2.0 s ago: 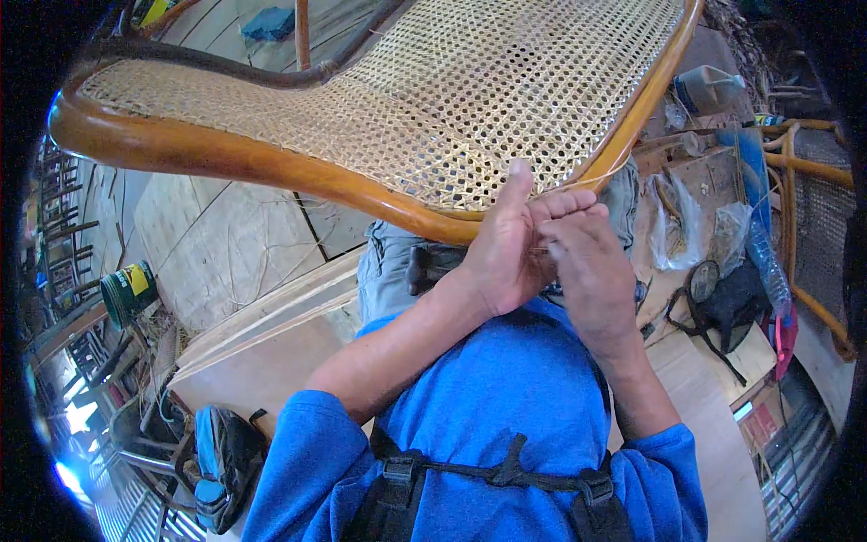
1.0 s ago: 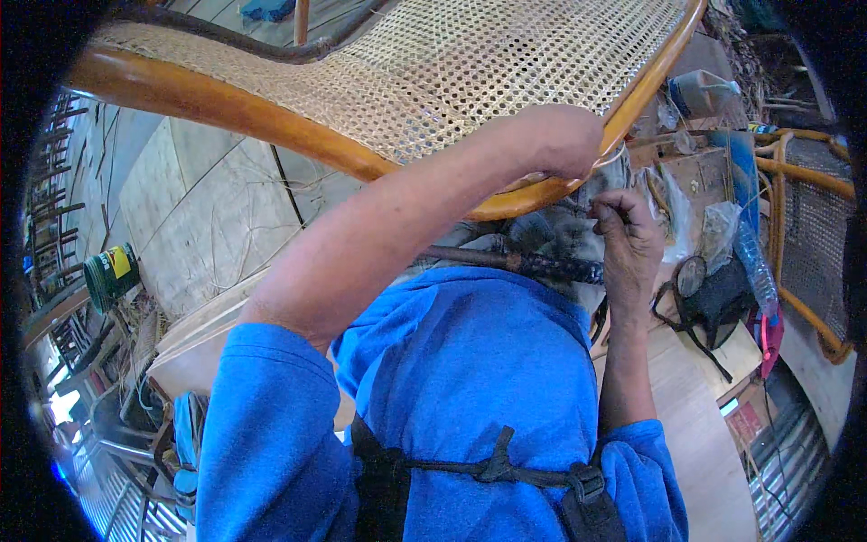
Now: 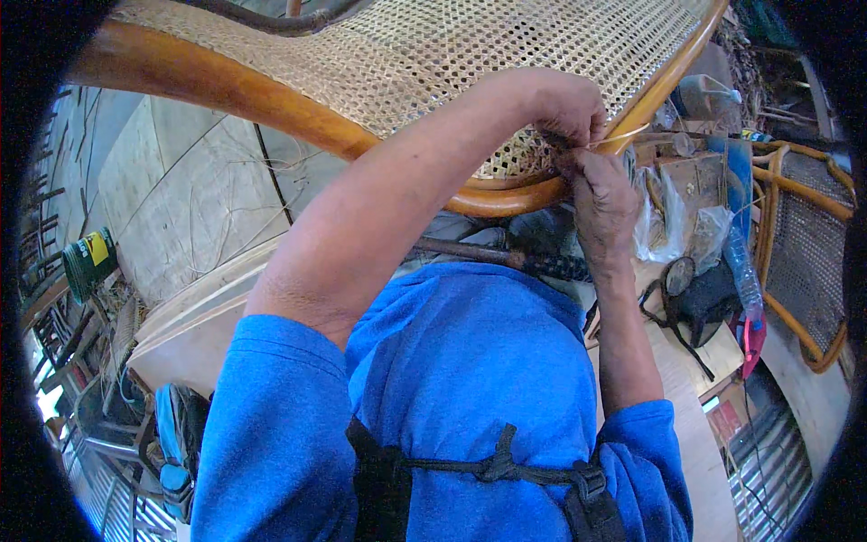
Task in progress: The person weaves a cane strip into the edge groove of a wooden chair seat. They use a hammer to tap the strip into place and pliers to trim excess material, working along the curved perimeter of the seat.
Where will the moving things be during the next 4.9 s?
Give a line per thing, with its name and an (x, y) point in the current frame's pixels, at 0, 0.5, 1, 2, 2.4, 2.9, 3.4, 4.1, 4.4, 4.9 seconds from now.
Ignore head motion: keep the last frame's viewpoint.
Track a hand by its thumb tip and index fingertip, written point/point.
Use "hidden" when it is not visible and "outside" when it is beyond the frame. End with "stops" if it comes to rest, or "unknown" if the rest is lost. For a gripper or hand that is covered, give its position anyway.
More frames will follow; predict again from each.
hammer with black wrapped handle: (499, 256) (499, 256) (499, 256) (499, 256) (499, 256) (499, 256) (499, 261) (620, 264) (612, 259) (584, 244)
thin cane strip: (623, 135) (632, 129) (637, 147) (637, 144) (642, 144) (641, 148) (605, 159) (616, 158) (621, 157) (630, 158)
left hand: (576, 150)/(584, 148) (589, 146)/(577, 140) (600, 145)/(602, 144) (602, 151)/(606, 143) (609, 151)/(611, 145) (606, 152)/(604, 149) (580, 152)/(586, 146) (588, 159)/(585, 147) (583, 170)/(586, 162) (590, 170)/(590, 161)
right hand: (575, 169)/(571, 153) (568, 166)/(572, 155) (569, 172)/(567, 157) (579, 177)/(571, 164) (582, 180)/(569, 164) (575, 185)/(569, 174) (523, 280)/(524, 248) (605, 313)/(610, 305) (597, 307)/(609, 283) (575, 280)/(586, 266)

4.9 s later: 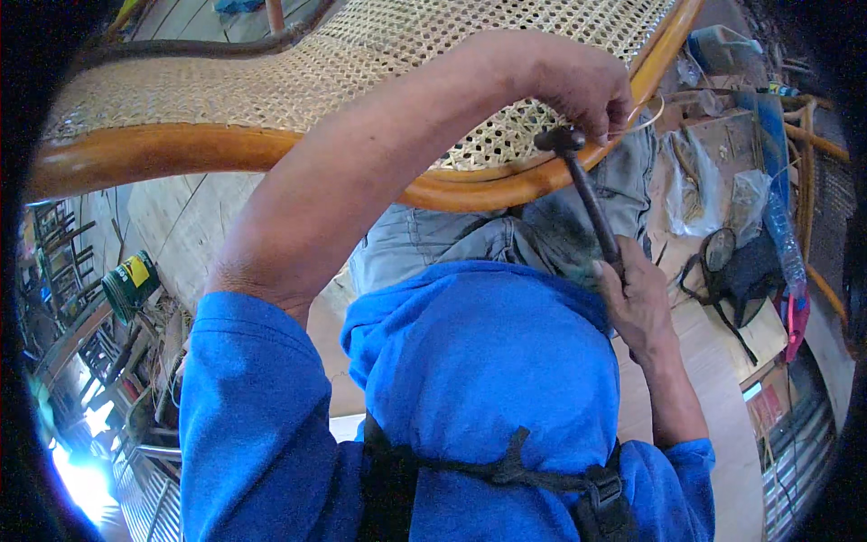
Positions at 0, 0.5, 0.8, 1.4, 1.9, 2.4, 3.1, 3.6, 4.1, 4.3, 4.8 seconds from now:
hammer with black wrapped handle: (601, 228) (634, 229) (629, 225) (543, 245) hidden hidden (542, 239) (620, 276) (641, 251) (629, 250) (609, 220)
thin cane strip: (642, 126) (648, 119) (642, 113) (597, 117) (584, 140) (584, 140) (607, 129) (630, 120) (629, 131) (629, 129) (634, 114)
left hand: (599, 144)/(599, 134) (590, 140)/(596, 132) (600, 142)/(605, 136) (530, 181)/(525, 164) (533, 185)/(536, 169) (534, 188)/(540, 173) (505, 108)/(499, 95) (597, 139)/(589, 122) (594, 142)/(600, 125) (598, 143)/(608, 130) (599, 142)/(599, 129)
right hand: (594, 269)/(607, 251) (622, 278)/(636, 257) (622, 278)/(633, 262) (597, 226)/(600, 187) (592, 186)/(595, 176) (596, 182)/(596, 170) (563, 253)/(556, 226) (625, 322)/(629, 312) (624, 299)/(641, 272) (619, 294)/(633, 270) (605, 250)/(617, 237)

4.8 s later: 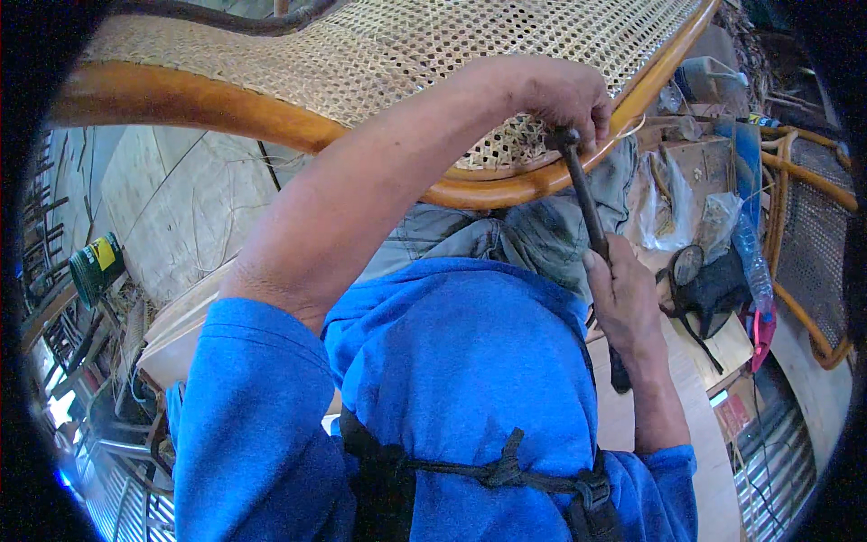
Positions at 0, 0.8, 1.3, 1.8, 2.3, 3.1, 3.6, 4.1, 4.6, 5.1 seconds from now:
hammer with black wrapped handle: (595, 228) (620, 247) (606, 235) (601, 236) (600, 233) (599, 236) (601, 235) (600, 232) (614, 227) (563, 268)
thin cane strip: (626, 133) (603, 144) stops
left hand: (589, 155)/(589, 144) (554, 159)/(530, 140) (538, 154)/(530, 142) (531, 154)/(526, 149) (533, 153)/(528, 148) (506, 108)/(494, 111) (438, 29)/(497, 66) (441, 32)/(499, 76) (399, 24)/(501, 82) (556, 117)/(508, 65)
right hand: (588, 256)/(599, 245) (600, 274)/(607, 259) (586, 267)/(602, 244) (582, 267)/(597, 247) (580, 264)/(593, 242) (586, 267)/(597, 252) (590, 258)/(590, 256) (598, 256)/(607, 256) (602, 265)/(612, 248) (566, 293)/(580, 277)

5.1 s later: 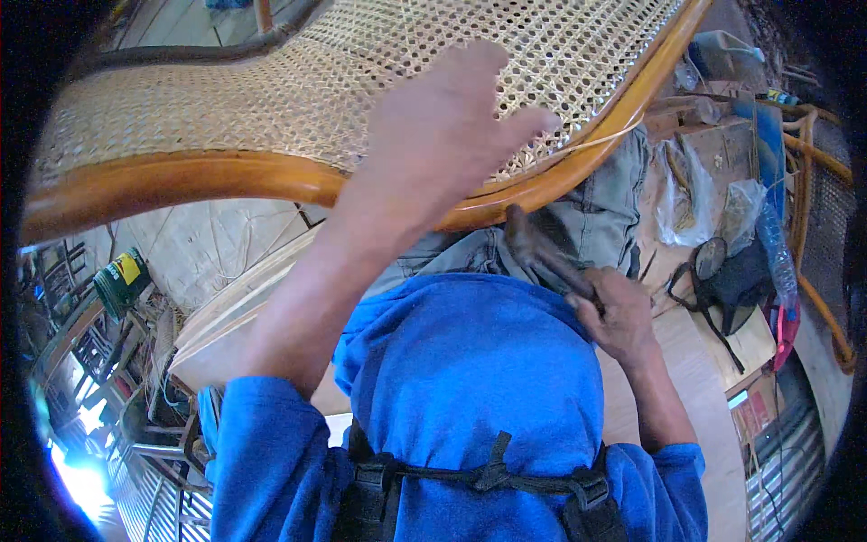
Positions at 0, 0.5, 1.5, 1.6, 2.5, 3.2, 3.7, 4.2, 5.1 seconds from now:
hammer with black wrapped handle: (569, 275) (498, 282) (609, 242) (592, 241) (610, 238) (594, 235) (600, 247) (598, 251) (569, 253)
small thin nail: hidden hidden (376, 281) (374, 280) (376, 254) hidden hidden hidden hidden
left hand: (543, 120)/(486, 64) (469, 150)/(444, 87) (336, 228)/(412, 250) (324, 224)/(407, 250) (363, 228)/(375, 221) (351, 217)/(374, 228) (371, 233)/(382, 223) (379, 241)/(385, 225) (380, 246)/(384, 226)
right hand: (573, 300)/(588, 282) (513, 306)/(525, 275) (595, 276)/(602, 252) (591, 274)/(598, 252) (595, 273)/(602, 252) (588, 272)/(598, 251) (586, 286)/(596, 261) (580, 284)/(592, 260) (567, 286)/(579, 260)

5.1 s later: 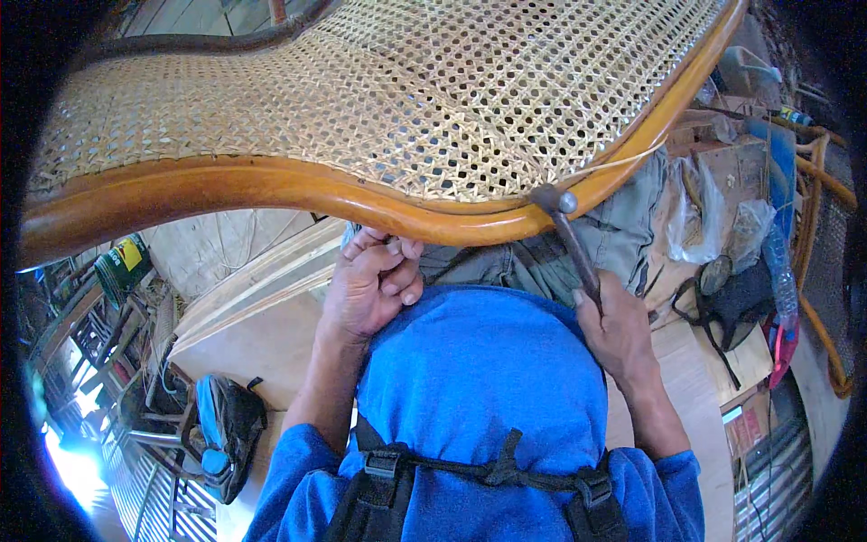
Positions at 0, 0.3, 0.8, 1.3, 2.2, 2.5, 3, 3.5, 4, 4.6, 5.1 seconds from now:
hammer with black wrapped handle: (583, 267) (599, 274) (578, 264) (543, 279) (548, 236) (509, 225) (510, 223) (501, 210) (523, 201) (522, 206) (501, 243)
left hand: (396, 251)/(402, 231) (399, 251)/(406, 226) (395, 245)/(410, 228) (327, 188)/(341, 205) (412, 207)/(403, 193) (416, 220)/(410, 201) (421, 223)/(414, 203) (402, 219)/(394, 196) (348, 197)/(359, 201) (354, 197)/(363, 213) (355, 202)/(362, 219)
right hand: (579, 300)/(592, 274) (581, 307)/(595, 280) (572, 295)/(585, 276) (550, 308)/(566, 283) (547, 283)/(557, 274) (511, 258)/(525, 249) (506, 256)/(521, 245) (493, 247)/(513, 243) (489, 247)/(517, 242) (498, 238)/(517, 240) (497, 256)/(518, 250)

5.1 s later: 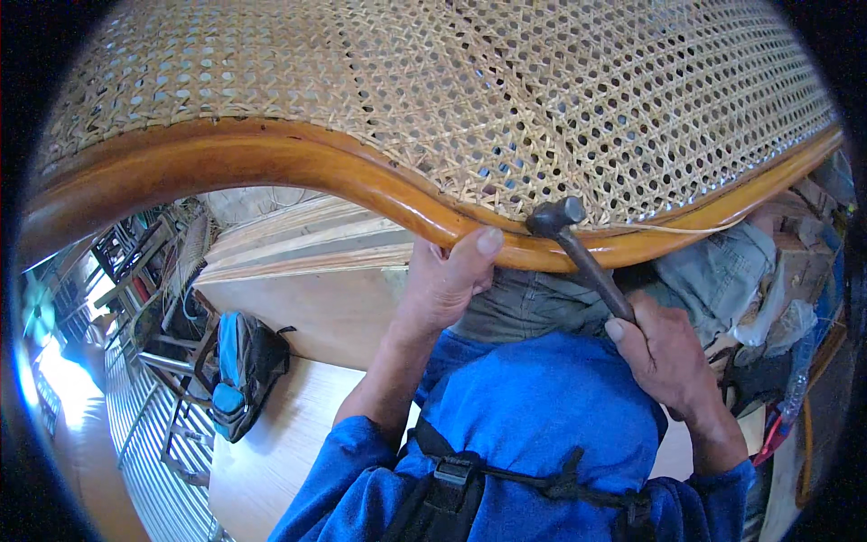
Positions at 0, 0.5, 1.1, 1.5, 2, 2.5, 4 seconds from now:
hammer with black wrapped handle: (610, 295) (646, 288) (626, 277) (628, 305) (589, 357) (660, 392) (660, 392)
left hand: (493, 227)/(487, 239) (491, 225)/(487, 232) (494, 230)/(489, 230) (490, 239)/(490, 225) (401, 287)/(404, 228) (569, 342)/(603, 281) (686, 308)/(685, 301)
right hand: (615, 325)/(629, 316) (623, 322)/(638, 316) (614, 320)/(629, 308) (617, 341)/(634, 320) (605, 329)/(615, 316) (559, 362)/(577, 331) (714, 349)/(717, 344)

